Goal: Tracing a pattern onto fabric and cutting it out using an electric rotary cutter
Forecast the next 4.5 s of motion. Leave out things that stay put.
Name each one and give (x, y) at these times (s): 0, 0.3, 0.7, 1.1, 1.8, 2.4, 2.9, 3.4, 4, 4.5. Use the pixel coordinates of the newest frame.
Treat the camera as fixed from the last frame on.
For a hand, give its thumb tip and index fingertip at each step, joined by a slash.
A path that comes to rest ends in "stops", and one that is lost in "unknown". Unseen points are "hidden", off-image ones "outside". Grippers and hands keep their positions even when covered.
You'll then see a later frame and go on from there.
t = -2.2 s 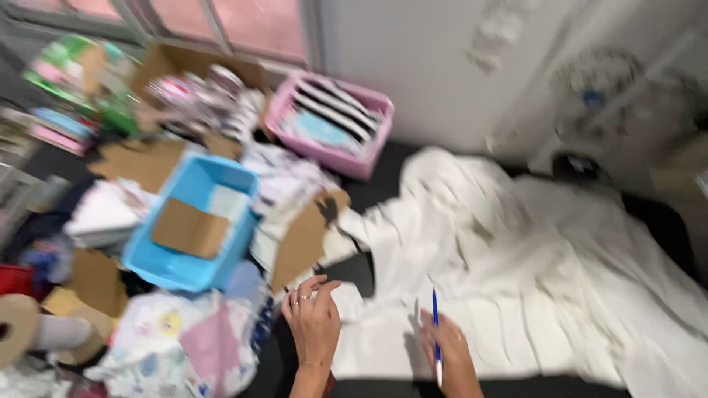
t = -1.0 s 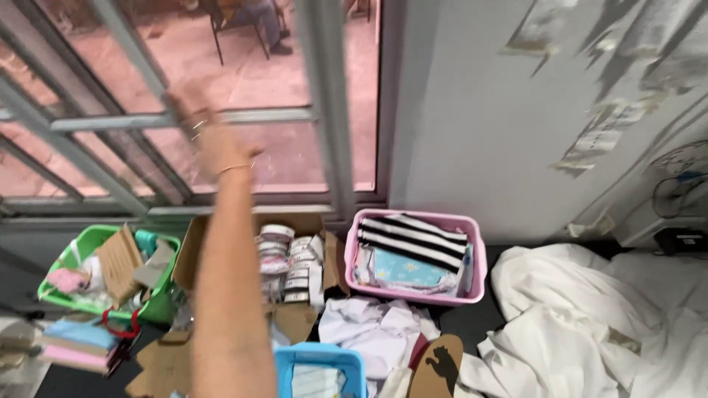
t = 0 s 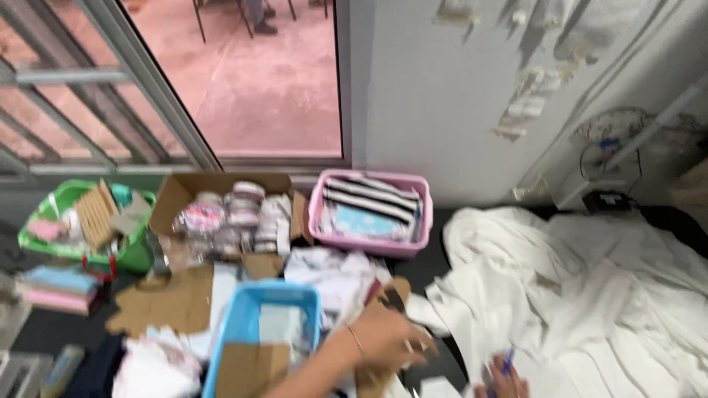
blue and white pen: (508, 363) outside (600, 394) (618, 381) (624, 352) outside outside outside (622, 393) (623, 396)
curved cardboard template: (387, 310) (387, 310) (387, 310) (387, 310) (381, 328) outside outside stops
large white fabric: (575, 304) (575, 304) (580, 296) (549, 289) (592, 305) stops
left hand: (412, 341)/(425, 338) outside outside outside (380, 392)/(363, 385) outside outside outside outside outside
right hand: (477, 382)/(492, 360) outside/(538, 389) outside/(588, 375) (595, 395)/(603, 381) (597, 356)/(605, 346) outside/(625, 382) outside/(585, 397) outside/(578, 390) outside/(591, 384) outside/(590, 385)

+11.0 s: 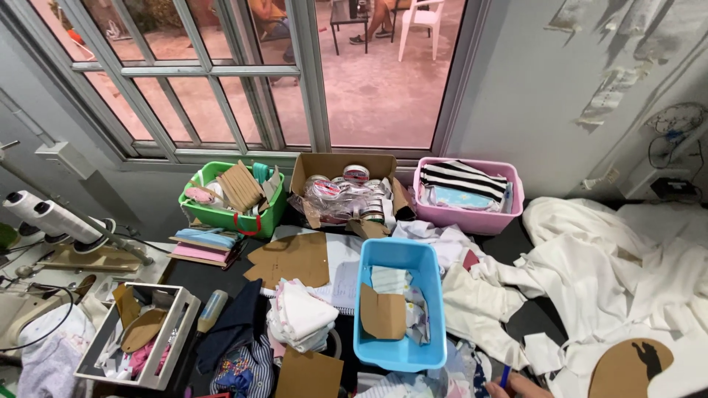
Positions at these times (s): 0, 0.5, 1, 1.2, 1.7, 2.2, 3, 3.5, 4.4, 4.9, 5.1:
blue and white pen: hidden outside outside outside (601, 379) (636, 333) (666, 334) outside outside stops
curved cardboard template: (625, 369) (625, 369) (633, 356) (626, 357) (619, 346) (619, 346) (619, 346) (619, 346) (617, 360) (579, 309) (499, 320)

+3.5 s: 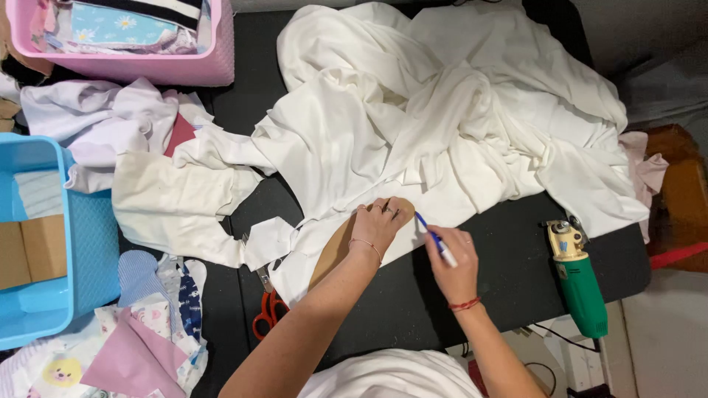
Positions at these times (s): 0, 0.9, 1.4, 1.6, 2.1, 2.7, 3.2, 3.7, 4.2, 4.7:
blue and white pen: (436, 239) (469, 280) stops
curved cardboard template: (343, 238) (363, 238) (277, 219) (198, 239) (232, 252) stops
green electric rotary cutter: (576, 276) (576, 276) (577, 271) (570, 308) (338, 397) (296, 387) (286, 378) (289, 349) (303, 310) (299, 283)
large white fabric: (442, 116) (442, 116) (442, 116) (442, 116) (442, 116) (426, 169) (417, 171) (415, 172) (417, 165) (422, 157)
left hand: (388, 224)/(404, 212) (370, 281)/(366, 244) (260, 290)/(260, 279) (246, 284)/(239, 262) (279, 326)/(273, 323) (269, 321)/(271, 321) (270, 322)/(270, 321) (266, 321)/(266, 320) stops
right hand: (425, 234)/(425, 228) (495, 286)/(503, 277) (559, 287)/(595, 271) (551, 310)/(577, 305) outside/(340, 376) (271, 383)/(300, 372) (260, 369)/(293, 366) (262, 338)/(293, 342) (278, 297)/(310, 302) (266, 257)/(307, 275)

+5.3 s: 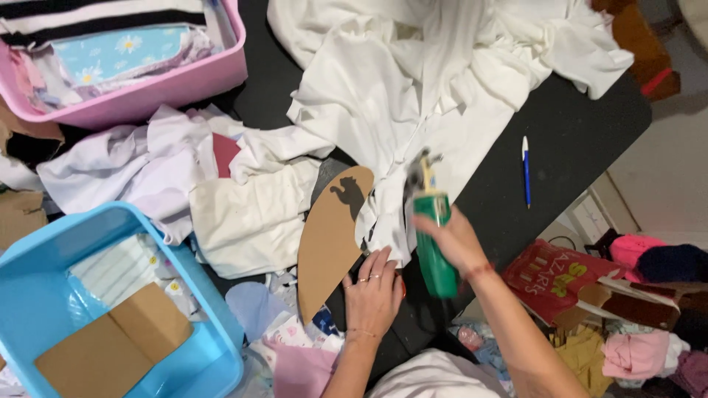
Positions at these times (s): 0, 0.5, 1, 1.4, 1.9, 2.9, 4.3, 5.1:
green electric rotary cutter: (433, 224) (508, 278) (512, 239) (509, 230) (490, 225) (483, 181) (514, 118) (474, 100)
large white fabric: (437, 77) (445, 85) (452, 49) stops
left hand: (397, 276)/(395, 264) (405, 265)/(407, 256) (452, 247)/(454, 227) (448, 241)/(450, 217) (445, 240)/(447, 216) (441, 240)/(442, 214) (455, 238)/(454, 221) (451, 241)/(449, 221)
right hand: (415, 222)/(420, 216) (493, 290)/(499, 268) (501, 247)/(511, 236) (494, 241)/(504, 228) (471, 223)/(487, 221) (469, 165)/(472, 176) (516, 136)/(497, 112) (497, 113)/(463, 98)

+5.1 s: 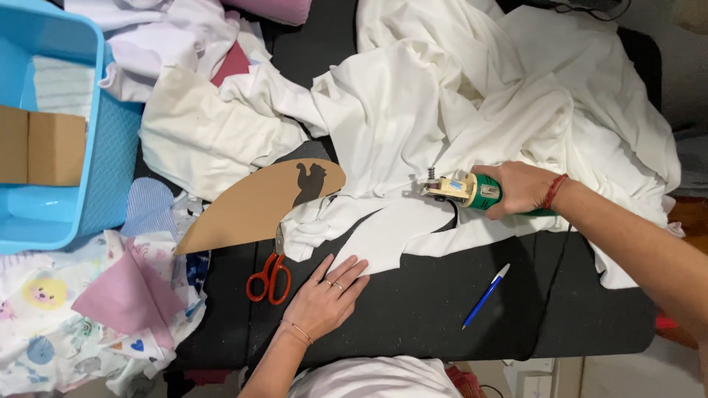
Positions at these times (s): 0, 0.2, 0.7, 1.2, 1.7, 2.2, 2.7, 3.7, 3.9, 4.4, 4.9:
green electric rotary cutter: (478, 190) (466, 186) (438, 178) (424, 182) (407, 189) (436, 177) (409, 194) (540, 308) (537, 323) (471, 391) (471, 391)
pink fabric piece: (129, 295) (129, 295) (129, 295) (129, 295) (129, 295) (129, 295) (129, 295) (129, 295) (129, 295) (17, 340) outside
white cartoon-print fabric: (44, 318) (44, 318) (44, 318) (44, 318) (44, 318) (44, 318) (44, 318) (44, 318) (44, 318) (112, 316) (23, 298)
left hand: (355, 295)/(367, 276) (355, 293)/(366, 275) (352, 291)/(363, 271) (351, 291)/(360, 276) (350, 292)/(360, 275) (355, 301)/(367, 284) (355, 300)/(365, 287) (126, 312)/(88, 304) (112, 299)/(48, 285) outside (109, 304)/(109, 299)
right hand: (487, 216)/(471, 183) (478, 209)/(457, 177) (463, 200)/(440, 178) (451, 202)/(428, 178) (436, 207)/(414, 182) (465, 190)/(435, 168) (438, 199)/(413, 184) (520, 301)/(558, 298) (515, 316)/(562, 315) (240, 302)/(236, 282) (149, 280)/(162, 257)

